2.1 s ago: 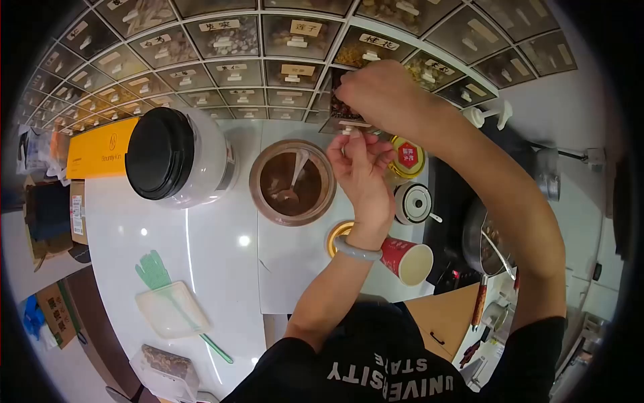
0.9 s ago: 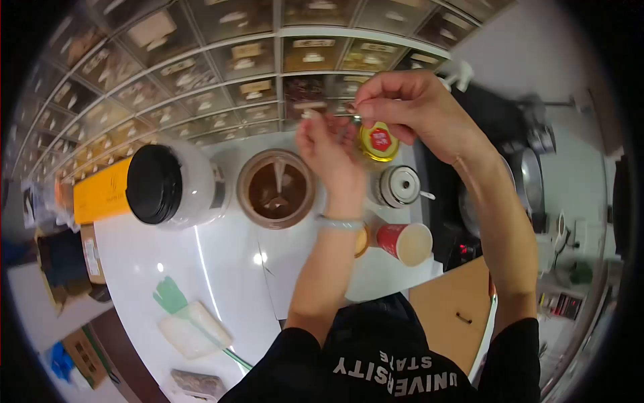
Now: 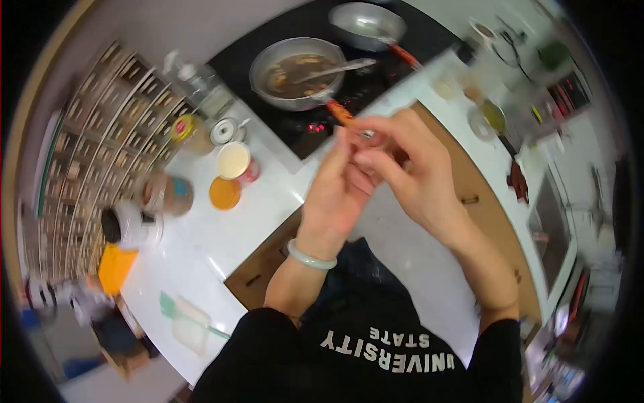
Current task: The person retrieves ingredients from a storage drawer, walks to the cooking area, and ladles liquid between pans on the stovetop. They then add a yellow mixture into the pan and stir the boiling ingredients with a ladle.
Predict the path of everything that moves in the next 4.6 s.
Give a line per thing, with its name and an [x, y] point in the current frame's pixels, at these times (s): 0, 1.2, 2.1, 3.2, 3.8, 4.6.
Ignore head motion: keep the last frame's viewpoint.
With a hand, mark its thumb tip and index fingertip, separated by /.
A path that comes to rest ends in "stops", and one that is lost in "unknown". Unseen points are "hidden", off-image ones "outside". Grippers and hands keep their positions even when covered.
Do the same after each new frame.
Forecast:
clear drawer of dried rosebuds: [158, 128] [114, 150] [111, 161] [115, 163] [118, 152] [174, 117]
dark pink dried rosebud: hidden hidden hidden [157, 140] [155, 130] [361, 182]
left hand: [341, 124]/[368, 124] [134, 196]/[126, 189] [133, 178]/[144, 169] [136, 177]/[144, 169] [152, 165]/[148, 161] [318, 169]/[341, 141]
right hand: [370, 154]/[368, 135] [138, 151]/[138, 152] [137, 138]/[134, 138] [131, 148]/[129, 146] [114, 138]/[118, 144] [356, 180]/[355, 155]

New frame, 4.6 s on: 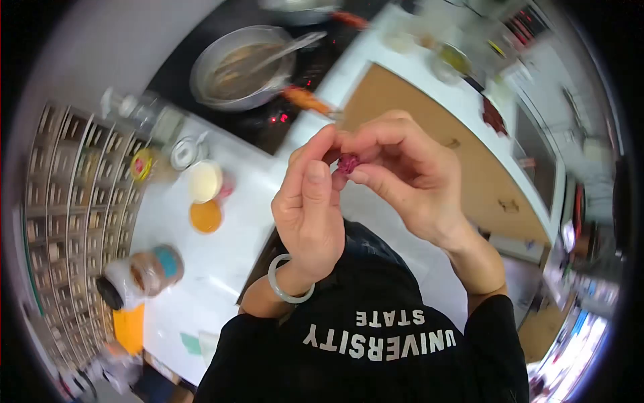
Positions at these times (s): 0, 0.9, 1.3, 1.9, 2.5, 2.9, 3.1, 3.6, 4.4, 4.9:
dark pink dried rosebud: [348, 163] hidden hidden hidden [526, 375] [526, 375] [526, 375] hidden hidden hidden
left hand: [309, 171]/[325, 130] [569, 281]/[568, 277] [562, 338]/[563, 337] [568, 338]/[569, 338] [554, 358]/[554, 358] [542, 370]/[541, 372] [540, 374]/[539, 376] [545, 361]/[543, 362] [543, 343]/[542, 337] [483, 374]/[475, 373]
right hand: [357, 172]/[349, 144] outside outside [533, 380]/[532, 381] [529, 374]/[528, 376] [528, 374]/[527, 374] [532, 371]/[531, 371] [553, 342]/[552, 342] [578, 298]/[579, 300] [604, 231]/[600, 226]

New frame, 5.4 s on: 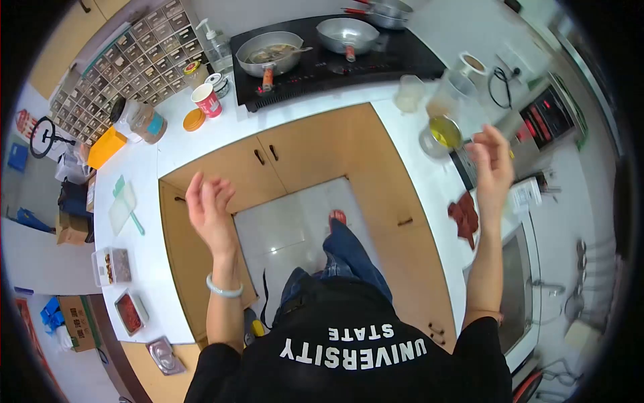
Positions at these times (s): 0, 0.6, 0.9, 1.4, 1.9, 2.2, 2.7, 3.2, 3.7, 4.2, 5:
long metal ladle: [292, 51] [275, 23] [258, 11] [253, 10] [240, 1] [250, 20] [238, 5] [256, 16] [242, 7] [252, 18] [247, 10]
left hand: [206, 186]/[204, 172] [261, 74]/[265, 81] [270, 70]/[278, 76] stops
right hand: [478, 145]/[482, 127] [276, 34]/[277, 39] [297, 39]/[283, 35] [302, 30]/[301, 38] [288, 29]/[284, 25] [281, 54]/[273, 44] [288, 26]/[285, 30] [300, 50]/[289, 42] [292, 27]/[290, 32] [288, 49]/[281, 42] [288, 40]/[281, 32]

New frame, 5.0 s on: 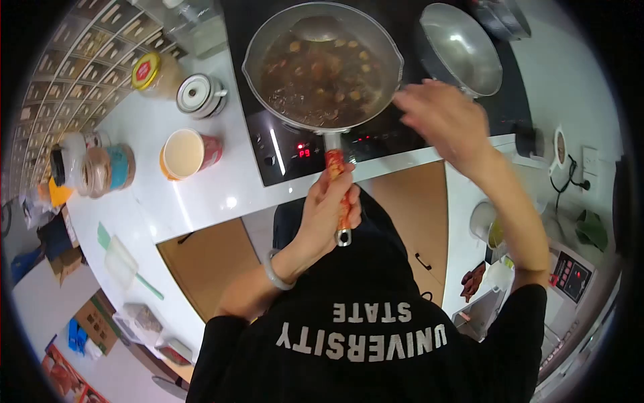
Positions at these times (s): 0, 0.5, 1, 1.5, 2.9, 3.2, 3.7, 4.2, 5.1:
shiny steel saucepan with red patterned handle: [460, 50] [460, 50] [462, 47] [486, 46] [176, 88] [232, 71] [156, 102] [170, 108] [192, 82]
long metal ladle: [376, 77] [405, 83] [386, 46] hidden outside [380, 85] [357, 72] [406, 78] [406, 73]
left hand: [344, 174]/[352, 170] [349, 237]/[338, 209] [481, 119]/[477, 125] [503, 191]/[482, 189] [209, 289]/[210, 247] [235, 281]/[243, 237] [185, 286]/[191, 248] [192, 273]/[199, 241] [209, 266]/[214, 229]
right hand: [408, 117]/[401, 98] [426, 133]/[421, 122] [415, 69]/[399, 63] unknown

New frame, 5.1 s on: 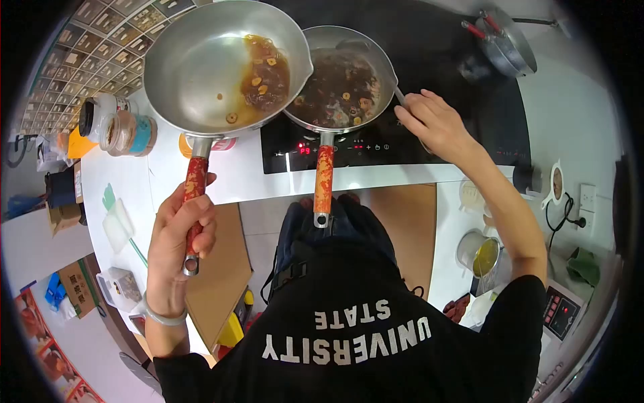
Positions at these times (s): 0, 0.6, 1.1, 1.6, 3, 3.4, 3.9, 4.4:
shiny steel saucepan with red patterned handle: [226, 69] [222, 68] [240, 62] [245, 51] [253, 51] [230, 47] [224, 52] [233, 50]
long metal ladle: [392, 88] [395, 99] [326, 56] [390, 102] [397, 54] [391, 92] [385, 105] [386, 21]
left hand: [203, 196]/[215, 179] [198, 189]/[209, 173] [213, 184]/[228, 166] [188, 169]/[200, 149] [216, 172]/[230, 158] [201, 160]/[213, 146] [199, 167]/[212, 153] [209, 166]/[223, 151]
right hand: [415, 124]/[404, 110] [438, 81]/[423, 90] [372, 102]/[370, 85] [378, 141]/[380, 131] [419, 133]/[420, 111] [404, 126]/[402, 113] [422, 87]/[409, 96] outside/[423, 4]

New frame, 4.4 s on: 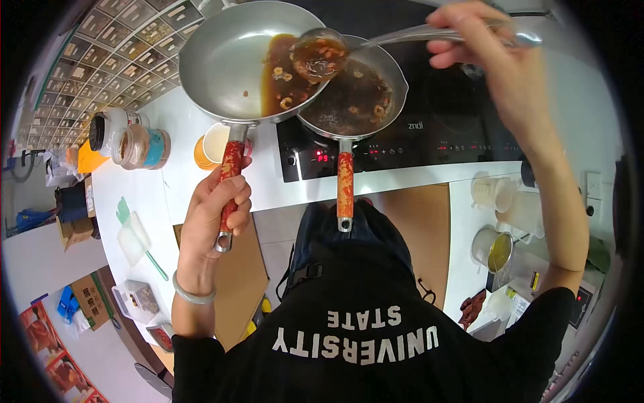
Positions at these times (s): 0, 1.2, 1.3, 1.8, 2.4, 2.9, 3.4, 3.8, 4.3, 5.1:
shiny steel saucepan with red patterned handle: [256, 62] [248, 59] [247, 60] [263, 58] [249, 60] [259, 58] [437, 78] [465, 94] [461, 98] [462, 104]
long metal ladle: [404, 36] [393, 114] [407, 106] [394, 42] [399, 107] [446, 57] [487, 120] [494, 119] stops
left hand: [238, 177]/[250, 162] [230, 164]/[241, 154] [230, 165]/[240, 154] [239, 173]/[252, 158] [230, 166]/[241, 154] [238, 167]/[248, 156] [453, 190]/[447, 175] [482, 170]/[476, 164] [478, 156]/[475, 158] [369, 228]/[363, 223]
right hand: [454, 16]/[436, 18] [426, 97]/[414, 104] [443, 88]/[430, 96] [435, 37]/[413, 34] [418, 118]/[412, 117] [508, 58]/[492, 53] [524, 153]/[527, 136] [508, 172]/[514, 156] [472, 181]/[476, 156] [455, 179]/[454, 154]

